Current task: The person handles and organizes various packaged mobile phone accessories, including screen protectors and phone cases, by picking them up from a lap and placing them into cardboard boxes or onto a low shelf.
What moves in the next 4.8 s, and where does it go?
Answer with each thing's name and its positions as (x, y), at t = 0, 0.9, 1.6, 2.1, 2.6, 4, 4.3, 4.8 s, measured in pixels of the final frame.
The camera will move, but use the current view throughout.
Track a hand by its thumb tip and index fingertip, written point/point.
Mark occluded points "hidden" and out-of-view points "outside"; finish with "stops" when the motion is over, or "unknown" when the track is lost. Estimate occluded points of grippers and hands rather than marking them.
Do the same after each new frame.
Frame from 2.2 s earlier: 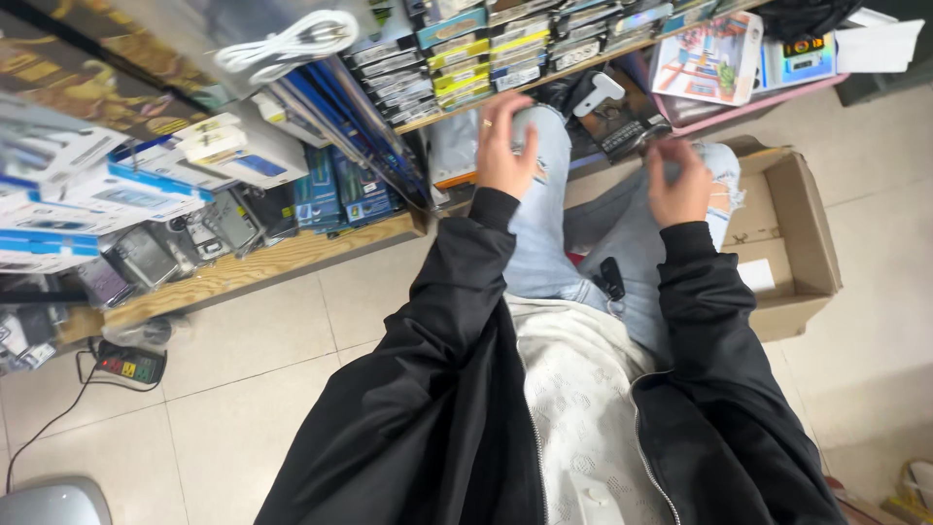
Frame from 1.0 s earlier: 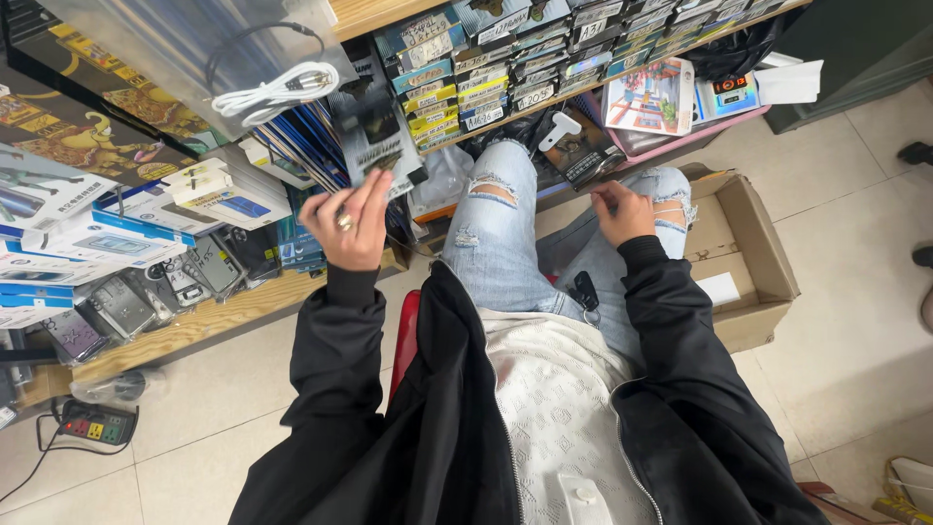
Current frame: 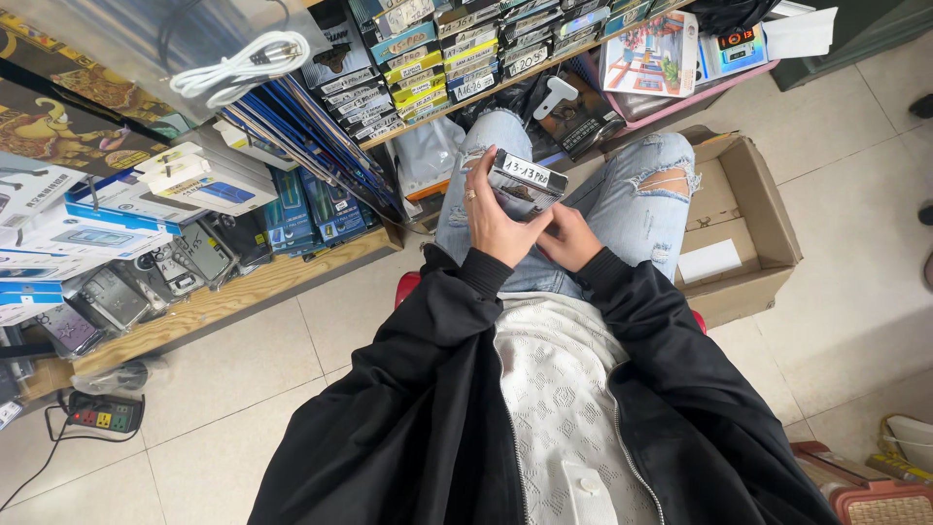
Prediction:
printed screen protector box: (523, 187) (496, 189) (490, 186) (493, 185) (491, 187) (502, 234) (505, 235) (482, 219)
left hand: (547, 204)/(492, 147) (517, 196)/(512, 166) (513, 196)/(521, 167) (511, 194)/(509, 162) (516, 197)/(516, 166) (494, 275)/(522, 183) (495, 276)/(529, 181) (472, 262)/(499, 178)
right hand: (526, 224)/(539, 221) (537, 202)/(547, 185) (534, 202)/(542, 183) (526, 211)/(539, 206) (538, 203)/(536, 190) (523, 253)/(550, 266) (522, 255)/(552, 268) (553, 210)/(549, 223)

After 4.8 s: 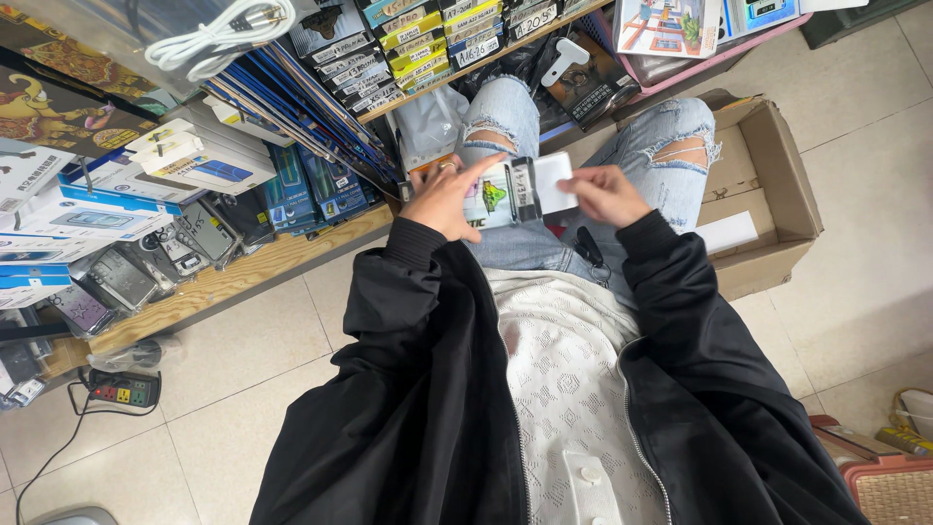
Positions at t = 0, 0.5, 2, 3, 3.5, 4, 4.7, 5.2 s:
printed screen protector box: (484, 195) (491, 190) (614, 129) (732, 227) stops
stack of white protector sleeves: (550, 184) (566, 175) (480, 111) (529, 139) (526, 133) (572, 169) (542, 192) (540, 194)
left hand: (474, 242)/(502, 152) (485, 234)/(500, 155) (451, 116)/(453, 99) (505, 139)/(498, 127) (513, 149)/(511, 137) (554, 213)/(573, 166) (520, 151)/(565, 175) (539, 154)/(570, 174)
right hand: (559, 185)/(554, 199) (571, 163)/(572, 154) (676, 154)/(675, 143) (724, 259)/(708, 279) (728, 108)/(713, 109) (582, 149)/(584, 144) (564, 161)/(571, 141) (568, 157)/(570, 150)

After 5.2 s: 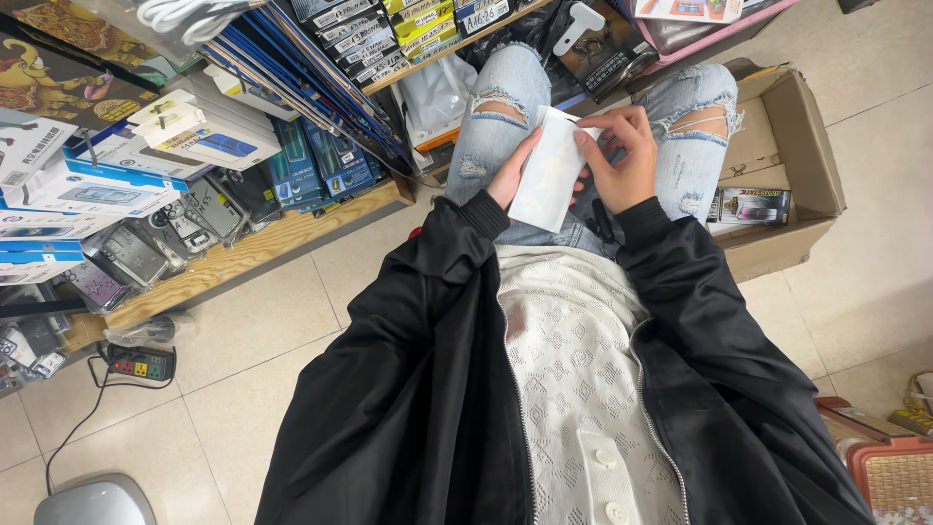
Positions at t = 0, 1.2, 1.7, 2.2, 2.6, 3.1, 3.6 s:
stack of white protector sleeves: (550, 169) (559, 171) (554, 167) (552, 167) (558, 190) (564, 200) (564, 194)
black screen protector with gold print: hidden (595, 116) (678, 89) (611, 120) (600, 136) (594, 138) (577, 123)
left hand: (550, 127)/(582, 149) (559, 157)/(591, 165) (545, 138)/(586, 161) (539, 136)/(538, 128) (548, 145)/(559, 138) (570, 161)/(574, 156) (561, 148)/(567, 145)
right hand: (580, 129)/(582, 122) (610, 120)/(612, 126) (717, 83)/(716, 96) (658, 99)/(655, 108) (642, 105)/(640, 110) (626, 111)/(632, 76) (579, 151)/(554, 133)

